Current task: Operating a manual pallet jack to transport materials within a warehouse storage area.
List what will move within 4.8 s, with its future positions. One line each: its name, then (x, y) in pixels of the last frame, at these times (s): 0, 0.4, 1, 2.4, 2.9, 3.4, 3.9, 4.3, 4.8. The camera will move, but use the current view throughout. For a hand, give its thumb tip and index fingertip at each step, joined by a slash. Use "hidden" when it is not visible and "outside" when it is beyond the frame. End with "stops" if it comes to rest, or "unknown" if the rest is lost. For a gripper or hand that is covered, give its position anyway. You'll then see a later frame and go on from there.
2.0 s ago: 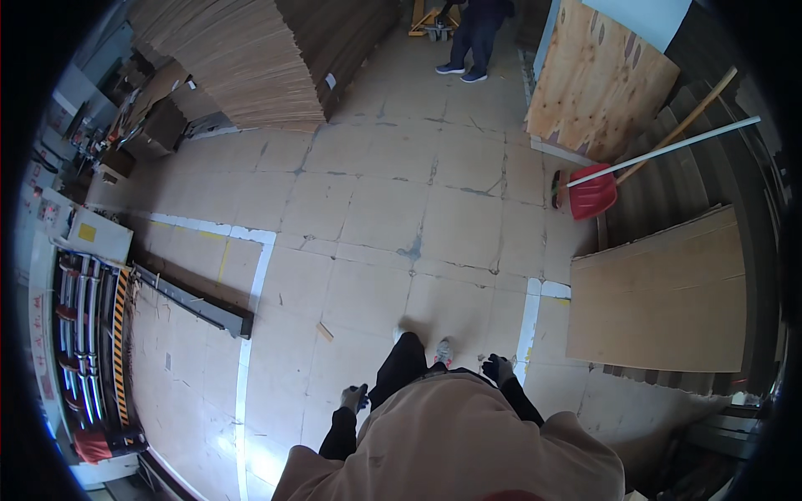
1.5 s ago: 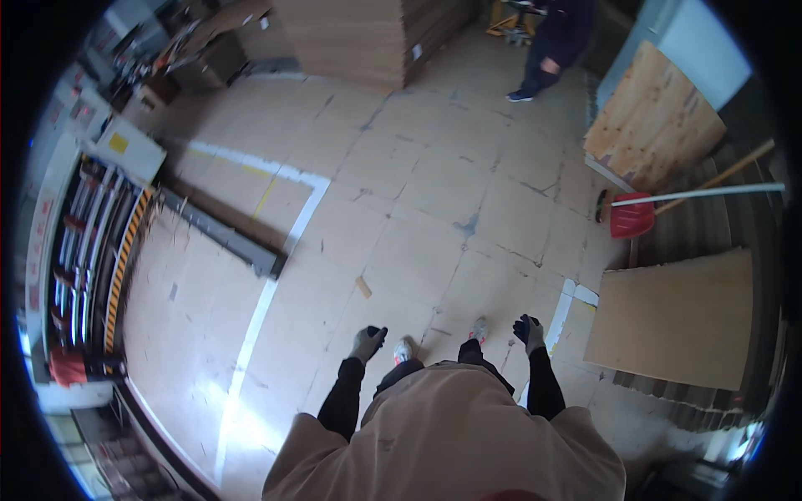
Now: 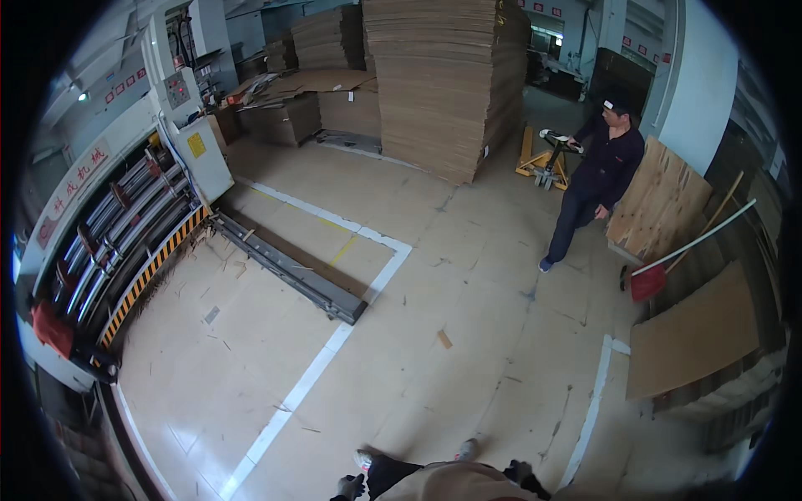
left hand: (361, 474)/(361, 479) (270, 484)/(274, 490) (198, 445)/(202, 452) (145, 278)/(144, 283) (165, 252)/(165, 255) (166, 256)/(166, 258) (161, 263)/(161, 264) stops
right hand: (503, 468)/(509, 462) (392, 408)/(393, 411) (276, 376)/(279, 381) (188, 281)/(188, 285) (172, 310)/(173, 312) (163, 313)/(164, 314) stops

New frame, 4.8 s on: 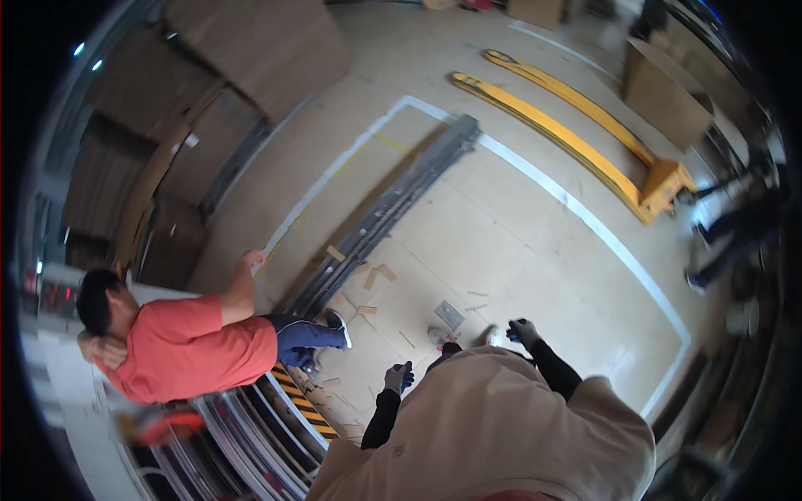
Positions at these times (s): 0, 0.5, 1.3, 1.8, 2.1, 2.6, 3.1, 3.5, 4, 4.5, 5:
left hand: (409, 361)/(409, 368) (408, 359)/(407, 366) (410, 362)/(408, 368) (413, 361)/(410, 367) (416, 356)/(413, 362) (414, 353)/(411, 359) (411, 359)/(407, 364) (409, 357)/(408, 364) (411, 357)/(410, 365) (420, 352)/(418, 359) (452, 327)/(446, 336)
right hand: (510, 320)/(510, 323) (507, 326)/(506, 331) (504, 323)/(502, 328) (505, 324)/(504, 329) (508, 322)/(507, 326) (507, 321)/(505, 325) (503, 322)/(501, 327) (499, 321)/(499, 325) (500, 321)/(499, 325) (511, 319)/(510, 322) (554, 309)/(551, 311)

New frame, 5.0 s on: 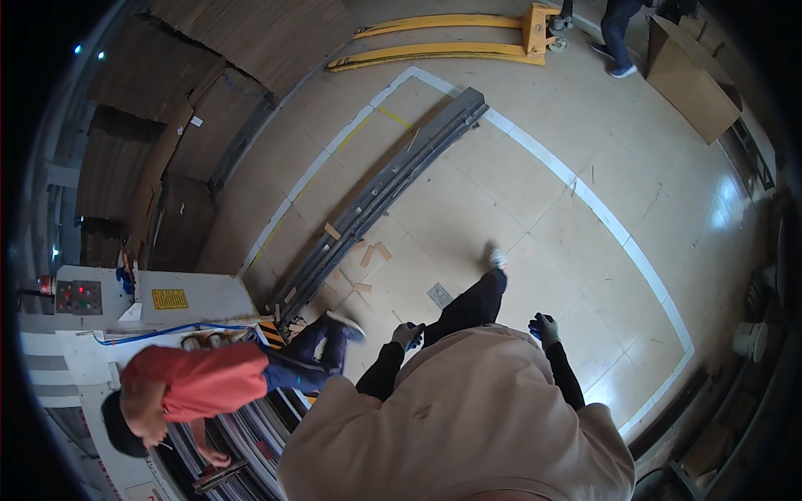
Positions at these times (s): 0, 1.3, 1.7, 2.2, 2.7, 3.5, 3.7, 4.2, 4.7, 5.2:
left hand: (424, 325)/(418, 333) (585, 145)/(576, 155) (605, 111)/(599, 118) (606, 49)/(602, 54) (613, 50)/(614, 55) (580, 12)/(582, 17) (572, 6)/(576, 13) outside/(576, 2) outside/(572, 1) outside/(579, 3)
right hand: (538, 313)/(535, 314) (674, 192)/(672, 193) (680, 160)/(676, 162) (675, 102)/(674, 105) (654, 58)/(653, 63) (613, 11)/(613, 14) (603, 6)/(602, 9) outside outside outside

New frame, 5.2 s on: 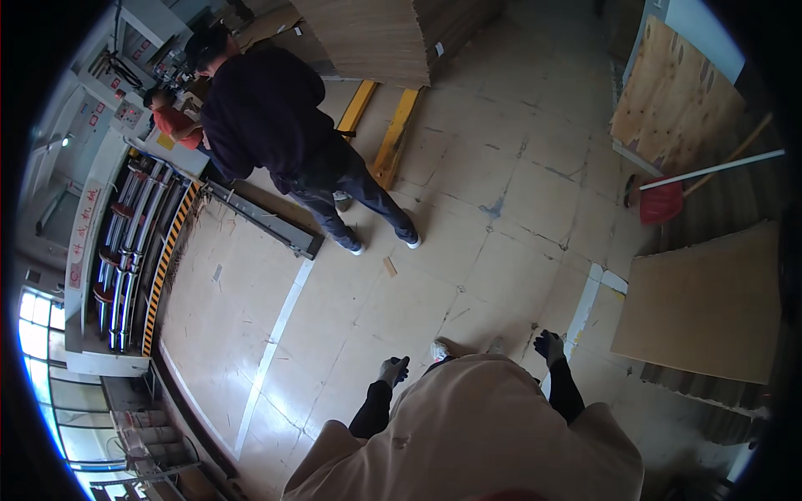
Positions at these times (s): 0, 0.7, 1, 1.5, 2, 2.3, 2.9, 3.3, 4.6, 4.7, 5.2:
right hand: (545, 330)/(542, 332) (534, 334)/(533, 337) (532, 334)/(531, 337) (526, 336)/(527, 339) (523, 330)/(523, 333) (524, 330)/(524, 333) (525, 334)/(523, 338) (525, 335)/(524, 338) (521, 339)/(519, 341) stops

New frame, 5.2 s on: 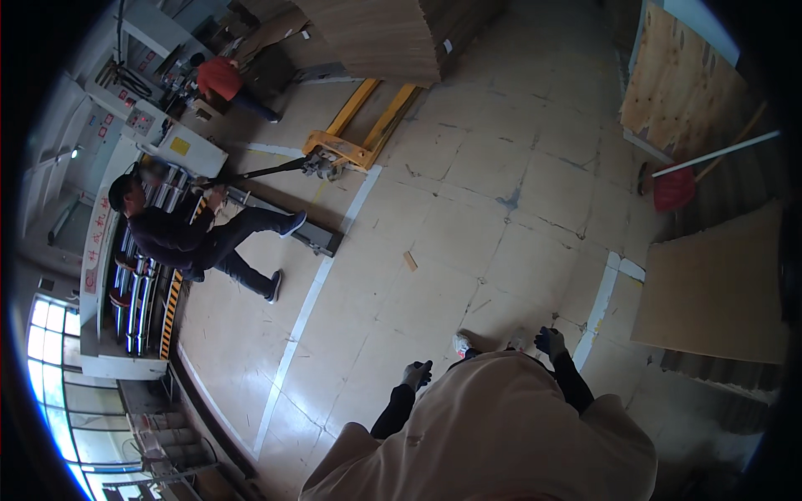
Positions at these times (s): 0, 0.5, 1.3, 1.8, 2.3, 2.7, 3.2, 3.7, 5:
left hand: (431, 361)/(429, 368) (432, 360)/(430, 369) (433, 357)/(431, 365) (434, 357)/(433, 365) (436, 358)/(431, 364) (437, 349)/(432, 355) (442, 341)/(437, 349) (437, 365)/(435, 373) (437, 361)/(434, 369)
right hand: (544, 326)/(541, 329) (543, 321)/(541, 324) (541, 321)/(539, 324) (542, 319)/(540, 322) (546, 325)/(543, 328) (551, 325)/(548, 328) (558, 313)/(555, 317) (555, 320)/(553, 323) (544, 329)/(546, 331)

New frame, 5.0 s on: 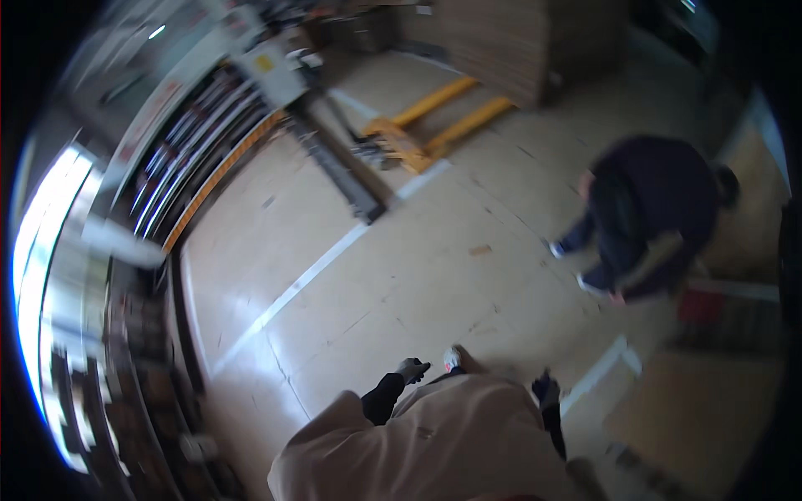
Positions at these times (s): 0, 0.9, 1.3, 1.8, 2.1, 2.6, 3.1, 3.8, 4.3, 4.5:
right hand: (536, 379)/(536, 382) (545, 364)/(537, 368) (541, 368)/(537, 370) stops

